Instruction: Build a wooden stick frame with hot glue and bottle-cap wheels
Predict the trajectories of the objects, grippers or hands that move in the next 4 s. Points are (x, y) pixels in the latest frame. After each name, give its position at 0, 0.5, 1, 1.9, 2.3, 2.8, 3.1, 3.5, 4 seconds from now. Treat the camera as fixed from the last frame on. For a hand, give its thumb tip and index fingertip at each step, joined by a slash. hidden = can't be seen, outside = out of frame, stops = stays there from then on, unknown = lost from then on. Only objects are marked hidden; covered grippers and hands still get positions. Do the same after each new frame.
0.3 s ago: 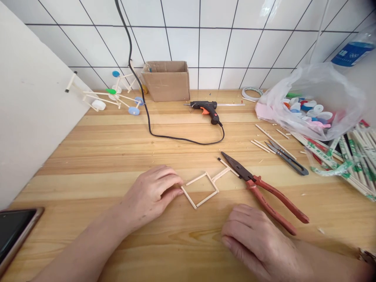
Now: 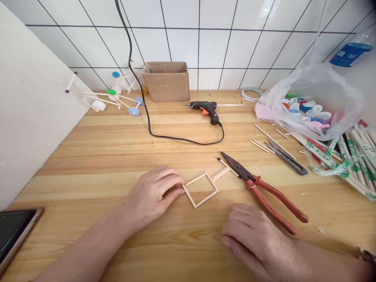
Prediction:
short wooden stick: (189, 196) (190, 196) (190, 196) (190, 197) (189, 201) (184, 208) (201, 231) (209, 242) (220, 257)
left hand: (184, 185)/(184, 187) (185, 185)/(185, 187) (184, 186)/(185, 187) (180, 190)/(192, 193) (181, 194)/(188, 204) (169, 200)/(179, 213) (183, 218)/(190, 238) (216, 262)/(222, 279) (197, 222)/(200, 230)
right hand: (226, 237)/(230, 251) (225, 235)/(228, 250) (226, 235)/(229, 250) (225, 236)/(229, 251) (225, 237)/(228, 250) (224, 236)/(229, 249) (224, 239)/(228, 249) (222, 270)/(228, 272) (227, 262)/(228, 265)

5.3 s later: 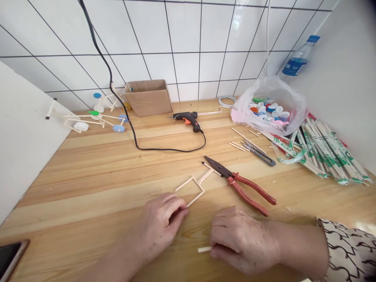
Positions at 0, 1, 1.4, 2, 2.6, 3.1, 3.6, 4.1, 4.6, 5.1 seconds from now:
short wooden stick: (207, 249) (225, 204) (222, 204) (215, 201) (210, 200) (210, 200) (215, 201) (224, 209) (223, 208) (221, 204)
left hand: (185, 207)/(184, 217) (233, 211)/(225, 207) (223, 197)/(216, 197) (220, 200)/(215, 205) (217, 194)/(214, 203) (218, 195)/(213, 208) (222, 201)/(215, 210) (232, 212)/(216, 222) (229, 211)/(217, 221) (228, 210)/(219, 220)
right hand: (213, 251)/(219, 253) (220, 213)/(228, 216) (225, 205)/(230, 216) (218, 211)/(226, 217) (227, 197)/(231, 205) (238, 172)/(242, 182) (267, 142)/(266, 147) (256, 146)/(259, 146) (255, 145)/(256, 142) (252, 148)/(247, 150)

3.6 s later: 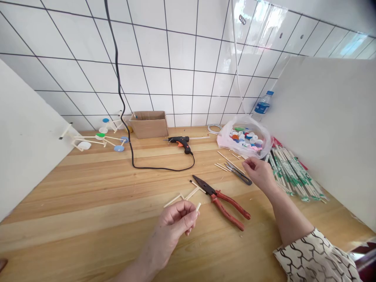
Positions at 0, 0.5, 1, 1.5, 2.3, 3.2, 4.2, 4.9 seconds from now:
short wooden stick: (196, 211) (203, 219) (202, 219) (201, 215) (196, 217) (197, 220) stops
long wooden stick: (230, 162) (230, 162) (231, 162) (227, 164) (204, 197) (202, 200) (204, 201) (206, 203)
left hand: (200, 210)/(196, 221) (208, 220)/(196, 232) (206, 220)/(197, 232) (205, 218)/(198, 230) (203, 215)/(199, 221) (205, 217)/(197, 222) (205, 218)/(197, 224) (205, 218)/(199, 219)
right hand: (243, 164)/(242, 168) (237, 167)/(239, 167) (236, 166)/(237, 163) (228, 169)/(226, 170) (201, 213)/(204, 216) (199, 218)/(203, 218) (199, 220)/(204, 219) (204, 210)/(206, 212)

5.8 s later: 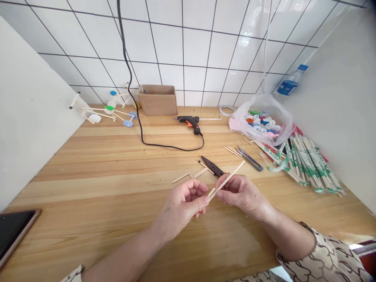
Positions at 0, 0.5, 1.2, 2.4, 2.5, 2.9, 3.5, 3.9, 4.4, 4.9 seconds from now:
short wooden stick: (208, 197) (207, 198) (208, 197) (227, 158) stops
long wooden stick: (223, 184) (222, 186) (223, 185) (249, 162) (244, 166) (233, 177) (230, 178) (221, 169) (208, 161) (197, 153)
red-handled pliers: (220, 174) (220, 174) (220, 174) (220, 174) (220, 174) (220, 174) (220, 174) (220, 174) (222, 176) (229, 167)
left hand: (213, 198)/(207, 194) (214, 199)/(207, 194) (215, 199)/(207, 196) (230, 159)/(227, 166) (230, 166)/(226, 173) (229, 187)/(221, 189) (223, 188)/(217, 192) (214, 181)/(211, 187) (208, 171)/(204, 178) (199, 163)/(196, 169)
right hand: (213, 194)/(217, 192) (213, 196)/(217, 192) (214, 196)/(219, 192) (241, 167)/(242, 167) (235, 172)/(237, 172) (220, 188)/(224, 185) (218, 188)/(222, 188) (225, 185)/(225, 182) (229, 188)/(228, 185) (232, 177)/(237, 180)

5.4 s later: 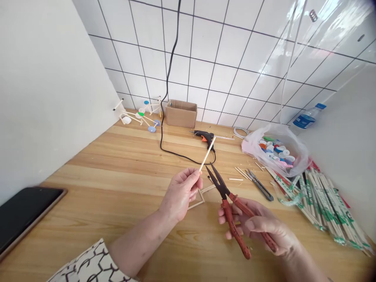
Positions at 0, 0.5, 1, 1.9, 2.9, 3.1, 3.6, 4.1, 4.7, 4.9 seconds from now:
long wooden stick: (204, 161) (213, 169) (219, 183) (220, 182) (226, 179) (224, 180) (223, 180) (224, 181) (226, 180) (230, 181)
red-handled pliers: (225, 194) (225, 199) (223, 203) (225, 200) (227, 197) (225, 198) (224, 201) stops
left hand: (206, 171)/(201, 179) (210, 177)/(205, 185) (213, 190)/(210, 197) (214, 187)/(214, 196) (212, 180)/(212, 192) (216, 185)/(212, 193) (214, 189)/(213, 196) (215, 190)/(212, 198) (214, 190)/(211, 198) (216, 190)/(213, 201)
right hand: (248, 228)/(225, 207) (242, 239)/(225, 210) (238, 240)/(223, 214) (238, 236)/(226, 214) (236, 229)/(226, 209) (236, 230)/(225, 212) (236, 234)/(224, 216) (235, 233)/(224, 215) (233, 230)/(227, 205) (227, 230)/(223, 211)

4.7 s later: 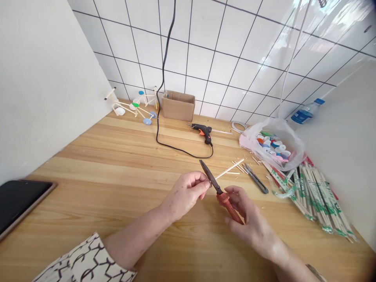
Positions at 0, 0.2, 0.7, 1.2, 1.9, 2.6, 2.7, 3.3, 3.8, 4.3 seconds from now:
long wooden stick: (223, 173) (227, 175) (236, 170) (240, 165) (246, 158) stops
red-handled pliers: (220, 193) (222, 194) (232, 187) (231, 188) (230, 185) (235, 185) (235, 183) (243, 170) stops
left hand: (212, 183)/(209, 191) (214, 183)/(210, 194) (223, 174)/(219, 183) (219, 174)/(221, 181) (218, 172)/(220, 178) (209, 188)/(203, 190) (209, 188)/(202, 189) (207, 191)/(203, 192) (203, 189)/(200, 191) (200, 187)/(196, 193)
right hand: (229, 221)/(224, 198) (223, 221)/(220, 203) (236, 219)/(230, 207) (236, 220)/(231, 206) (234, 213)/(227, 201) (233, 199)/(236, 197) (234, 198)/(237, 195) (238, 180)/(239, 178) (201, 193)/(201, 199) (208, 194)/(206, 206)

